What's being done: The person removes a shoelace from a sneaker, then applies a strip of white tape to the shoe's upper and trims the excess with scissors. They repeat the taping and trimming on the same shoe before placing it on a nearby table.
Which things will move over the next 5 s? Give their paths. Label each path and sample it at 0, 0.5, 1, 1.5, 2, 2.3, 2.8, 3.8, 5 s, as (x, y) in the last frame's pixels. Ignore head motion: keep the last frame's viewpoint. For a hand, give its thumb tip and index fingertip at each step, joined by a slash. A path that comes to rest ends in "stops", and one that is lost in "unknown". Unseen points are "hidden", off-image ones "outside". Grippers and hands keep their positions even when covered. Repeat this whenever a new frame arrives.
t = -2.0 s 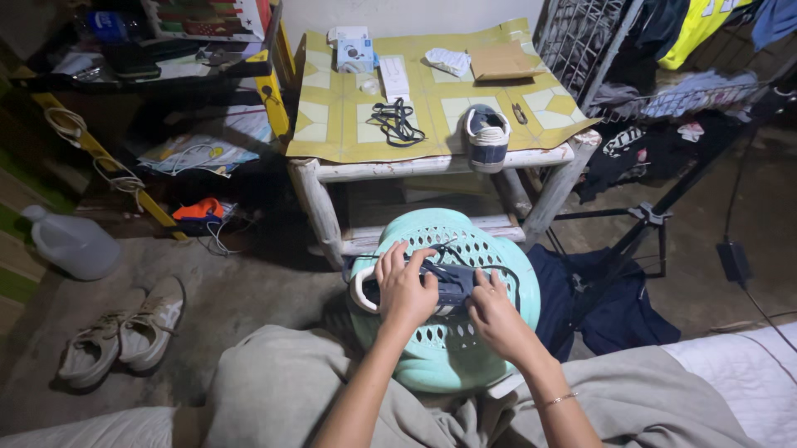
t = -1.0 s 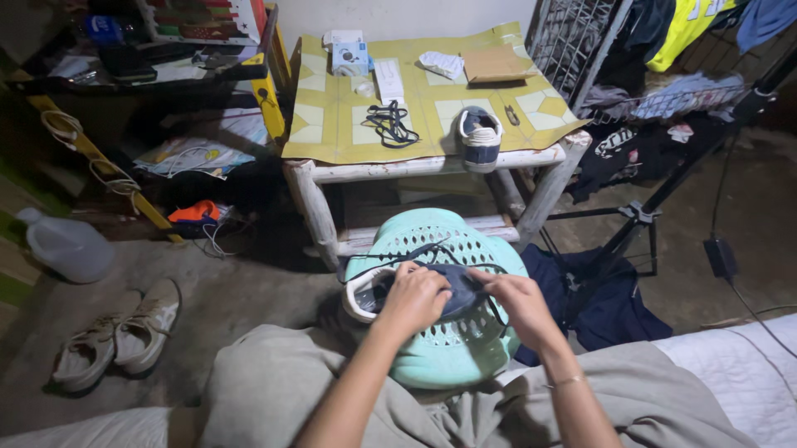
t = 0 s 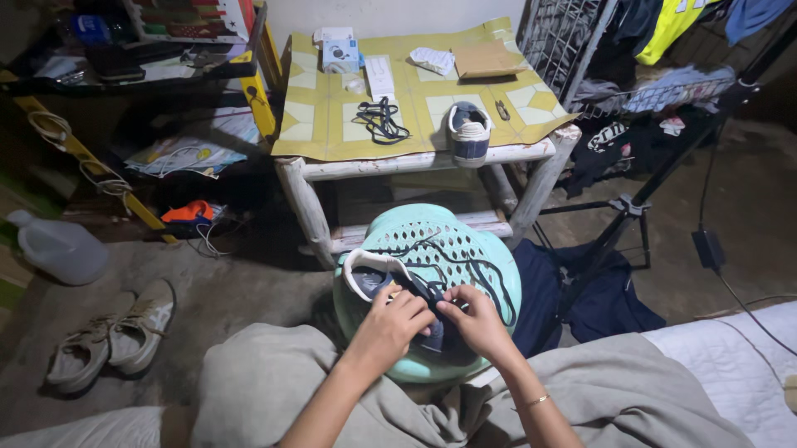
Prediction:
navy sneaker with white stripes: (411, 302) (412, 309) (423, 308) (424, 301) (420, 298) (416, 297) (421, 301) (423, 288) (425, 307)
dark navy shoelace: (468, 271) (481, 281) (500, 290) (501, 291) (487, 281) (439, 278) (462, 286) (480, 277) (417, 253)
left hand: (422, 330)/(426, 323) (427, 330)/(421, 322) (434, 284)/(424, 298) (418, 261)/(413, 273) (386, 241)/(397, 258) (393, 219)/(401, 220) (432, 285)/(425, 227) (412, 272)/(394, 282) (377, 215)/(373, 213)
right hand: (441, 307)/(448, 305) (527, 256)/(517, 270) (583, 262)/(573, 257) (532, 301)/(526, 320) (492, 302)/(524, 299) (451, 295)/(463, 290) (473, 301)/(469, 313) (518, 301)/(504, 307) (454, 327)/(426, 289)

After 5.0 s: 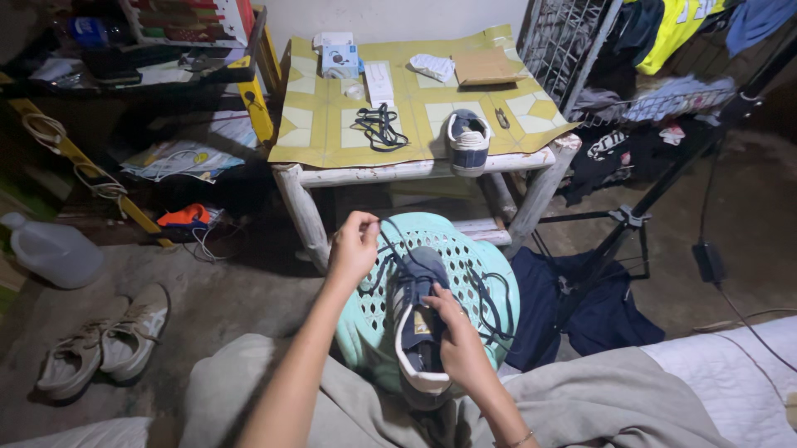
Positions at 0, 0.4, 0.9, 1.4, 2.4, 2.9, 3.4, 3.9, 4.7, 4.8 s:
left hand: (375, 225)/(372, 222) (404, 272)/(397, 265) (389, 244)/(379, 247) (405, 271)/(403, 265) (391, 270)/(385, 253) (373, 258)/(372, 259) (403, 273)/(401, 259) (387, 269)/(391, 262) (399, 243)/(398, 235) (390, 242)/(386, 233)

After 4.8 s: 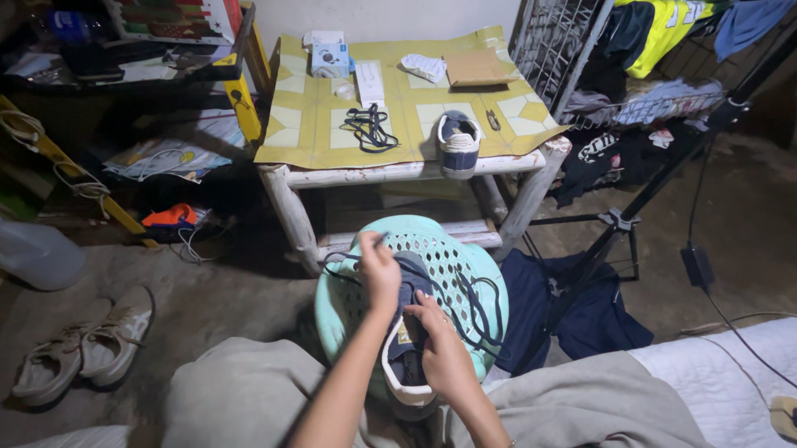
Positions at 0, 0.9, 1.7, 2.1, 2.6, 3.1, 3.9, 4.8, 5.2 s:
navy sneaker with white stripes: (410, 331) (408, 327) (407, 328) (408, 326) (415, 331) (411, 318) (394, 285) (313, 127) (311, 132)
dark navy shoelace: (417, 268) (408, 264) (407, 263) (410, 261) (453, 290) (420, 261) (347, 274) (293, 104) (288, 125)
left hand: (380, 245)/(376, 235) (381, 283)/(384, 270) (386, 273)/(380, 275) (381, 268)/(380, 262) (432, 289)/(442, 269) (429, 279)/(433, 243) (347, 258)/(338, 264) (325, 119)/(304, 97) (339, 141)/(331, 119)
right hand: (437, 348)/(408, 311) (436, 345)/(410, 307) (436, 345)/(408, 309) (432, 339)/(412, 304) (476, 321)/(481, 315) (424, 269)/(430, 256) (423, 295)/(422, 259) (333, 118)/(337, 111) (374, 147)/(372, 140)

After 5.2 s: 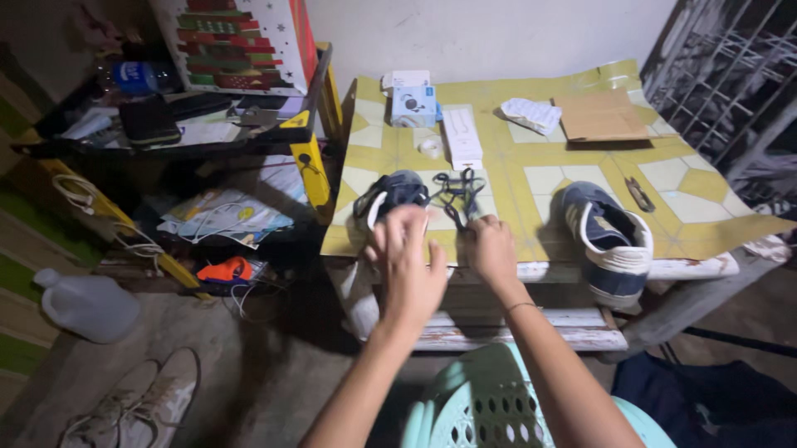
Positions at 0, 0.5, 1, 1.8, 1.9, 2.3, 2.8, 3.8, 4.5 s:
navy sneaker with white stripes: (606, 243) (606, 243) (604, 231) outside outside outside stops
dark navy shoelace: (460, 199) (464, 262) (506, 290) (500, 384) (500, 407) outside outside outside outside
left hand: (436, 251)/(429, 222) (486, 274)/(504, 277) (525, 306)/(536, 303) outside outside outside outside outside outside
right hand: (470, 233)/(469, 223) (519, 309)/(511, 291) (594, 271)/(618, 260) outside outside outside outside outside outside

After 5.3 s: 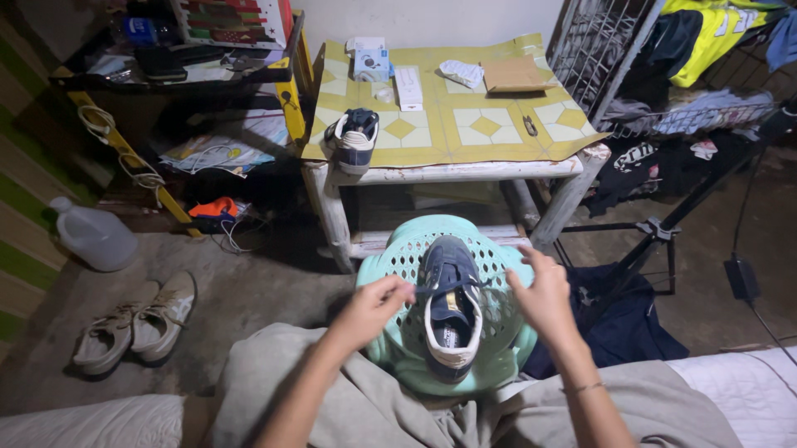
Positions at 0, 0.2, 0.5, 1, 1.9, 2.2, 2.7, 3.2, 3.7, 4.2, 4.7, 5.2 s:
dark navy shoelace: (451, 286) (442, 288) (466, 274) (467, 260) (515, 311) stops
left hand: (409, 290)/(409, 300) (434, 290)/(432, 301) (424, 296)/(427, 307) (420, 273)/(422, 272) (440, 257)/(436, 255) (442, 256)/(438, 256) (442, 260)/(436, 255) (442, 257)/(439, 257) (443, 258)/(439, 255) (446, 259)/(438, 258) (456, 271)/(441, 259) (449, 281)/(438, 273)
right hand: (509, 273)/(521, 249) (449, 304)/(445, 284) (478, 267)/(473, 270) (464, 255)/(475, 245) (452, 278)/(455, 267) stops

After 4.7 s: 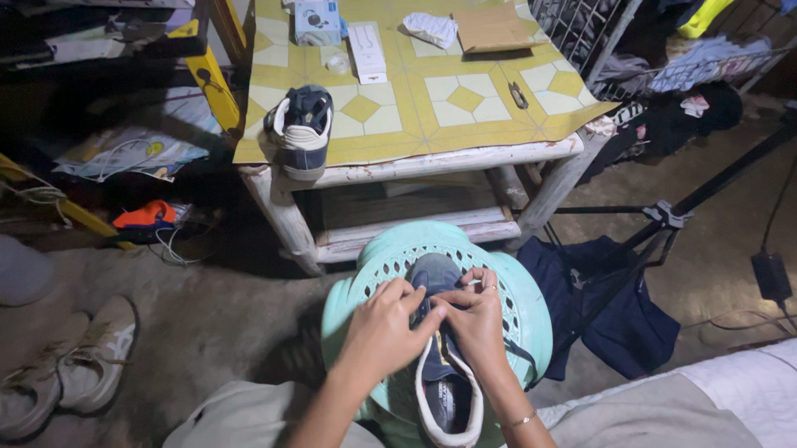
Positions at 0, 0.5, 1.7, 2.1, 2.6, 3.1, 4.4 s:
navy sneaker with white stripes: (442, 350) (446, 352) (428, 358) (426, 359) (428, 350) stops
left hand: (440, 311)/(420, 291) (432, 317)/(417, 305) (416, 302)/(416, 296) (424, 311)/(420, 292) (420, 299)/(414, 295) (415, 296)/(416, 293) (416, 293)/(413, 289)

